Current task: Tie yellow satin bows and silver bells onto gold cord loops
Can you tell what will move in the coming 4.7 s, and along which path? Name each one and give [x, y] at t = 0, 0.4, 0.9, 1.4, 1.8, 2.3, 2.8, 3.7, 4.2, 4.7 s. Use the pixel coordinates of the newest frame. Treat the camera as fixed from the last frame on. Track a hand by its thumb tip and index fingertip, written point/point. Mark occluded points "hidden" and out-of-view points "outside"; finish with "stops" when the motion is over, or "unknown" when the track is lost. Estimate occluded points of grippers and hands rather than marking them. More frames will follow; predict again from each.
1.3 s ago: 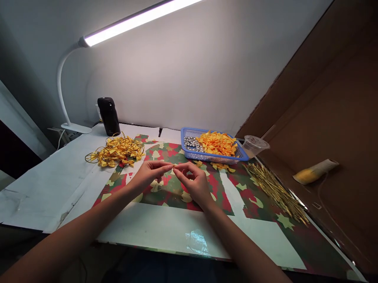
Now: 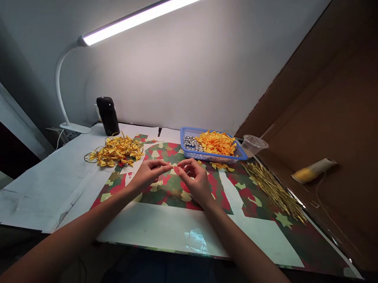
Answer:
left hand: [174, 167]/[170, 170] [174, 167]/[170, 171] [175, 168]/[173, 172] [179, 170]/[176, 175] [178, 170]/[176, 174] [177, 169]/[175, 174] [176, 169]/[174, 175] [174, 167]/[172, 172] [174, 168]/[172, 172] [171, 164]/[171, 168]

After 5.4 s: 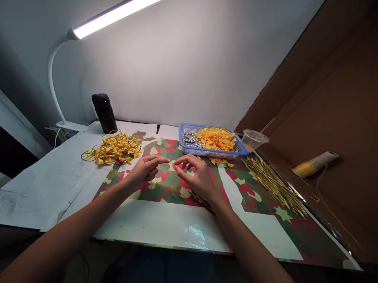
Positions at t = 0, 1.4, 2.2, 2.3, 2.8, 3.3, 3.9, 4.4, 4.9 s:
left hand: [167, 160]/[167, 163] [166, 159]/[167, 163] [166, 159]/[166, 162] [166, 159]/[166, 162] [166, 160]/[165, 164] [164, 159]/[162, 162] [164, 160]/[161, 162] [167, 160]/[162, 165] [163, 156]/[157, 163]
right hand: [176, 167]/[174, 167] [175, 166]/[174, 169] [175, 167]/[175, 170] [175, 167]/[175, 170] [174, 167]/[171, 165] [176, 168]/[174, 172] [178, 177]/[184, 180] [156, 192]/[154, 182] [159, 175]/[161, 179]

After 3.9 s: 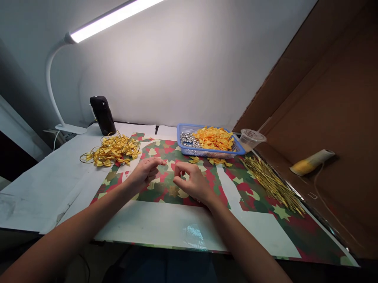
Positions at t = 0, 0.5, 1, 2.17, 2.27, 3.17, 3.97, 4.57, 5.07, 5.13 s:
yellow satin bow: [194, 160] [194, 160] [194, 160] hidden hidden hidden [190, 170] stops
left hand: [162, 161]/[159, 163] [165, 161]/[160, 166] [160, 157]/[154, 164] outside [286, 279]/outside [202, 156]/[196, 159] [189, 168]/[188, 171] stops
right hand: [176, 178]/[182, 181] [154, 193]/[153, 183] [157, 176]/[159, 180] [180, 141]/[176, 141] [191, 136]/[186, 140] [234, 136]/[222, 143] [199, 169]/[198, 169] [204, 168]/[202, 166] [200, 170]/[196, 174] [200, 170]/[196, 174]

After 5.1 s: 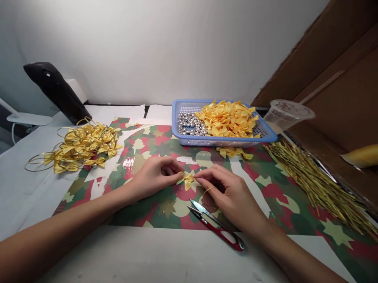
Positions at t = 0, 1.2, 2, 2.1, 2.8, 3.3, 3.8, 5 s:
yellow satin bow: [188, 180] [196, 191] [192, 181] [193, 182] [192, 182] [192, 182] [192, 183] [190, 180]
thin gold cord: [206, 192] [217, 186] [212, 194] [212, 200] [209, 203] [208, 203] [207, 204] [209, 207]
left hand: [184, 175]/[184, 173] [197, 189]/[203, 180] [188, 178]/[187, 181] [188, 178]/[187, 181] [186, 179]/[188, 181] [185, 179]/[187, 182] [186, 181]/[186, 187] [186, 178]/[184, 183]
right hand: [203, 175]/[196, 180] [211, 166]/[206, 163] [207, 178]/[209, 189] [206, 180]/[207, 193] [202, 183]/[204, 195] [202, 184]/[204, 196] [201, 186]/[203, 198] [195, 186]/[191, 187]

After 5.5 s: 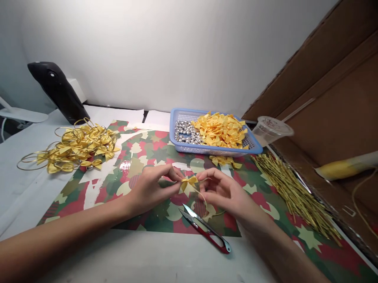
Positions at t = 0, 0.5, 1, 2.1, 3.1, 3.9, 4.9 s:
yellow satin bow: [189, 183] [195, 197] [195, 208] [183, 202] [177, 187] stops
thin gold cord: [202, 197] [194, 185] [214, 184] [224, 174] [211, 187] [219, 186] [228, 189]
left hand: [180, 182]/[178, 186] [185, 194]/[180, 208] [184, 204]/[187, 218] [177, 193]/[187, 203] [183, 127]/[188, 131] [186, 134]/[185, 136] [218, 150]/[216, 141]
right hand: [198, 193]/[198, 181] [193, 186]/[195, 191] [243, 155]/[242, 156] [280, 143]/[281, 146] [217, 160]/[214, 164] [224, 154]/[219, 158] [231, 155]/[227, 155]

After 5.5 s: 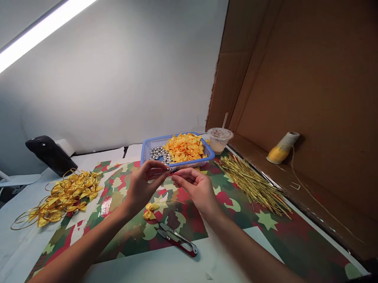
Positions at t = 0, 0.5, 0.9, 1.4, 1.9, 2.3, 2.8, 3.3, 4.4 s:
yellow satin bow: [151, 211] [151, 211] [151, 211] [151, 211] [149, 206] [147, 208] [149, 222] [150, 226] [151, 226]
thin gold cord: [176, 201] [176, 202] [175, 201] [173, 205] [161, 213] hidden hidden hidden hidden
small silver bell: [169, 168] [172, 173] [172, 172] [179, 207] hidden hidden hidden hidden hidden
left hand: [167, 174]/[163, 170] [171, 172]/[171, 175] [171, 172]/[169, 176] [153, 189]/[152, 187] [151, 212]/[145, 216] [148, 213]/[144, 217] [149, 221]/[148, 228] [148, 223]/[145, 232] [146, 226]/[144, 232]
right hand: [172, 175]/[175, 175] [173, 176]/[176, 176] [174, 175]/[173, 175] [176, 173]/[175, 176] [162, 197]/[162, 202] [157, 210]/[156, 217] [159, 215]/[158, 223] [159, 221]/[159, 229] [158, 222]/[158, 231]

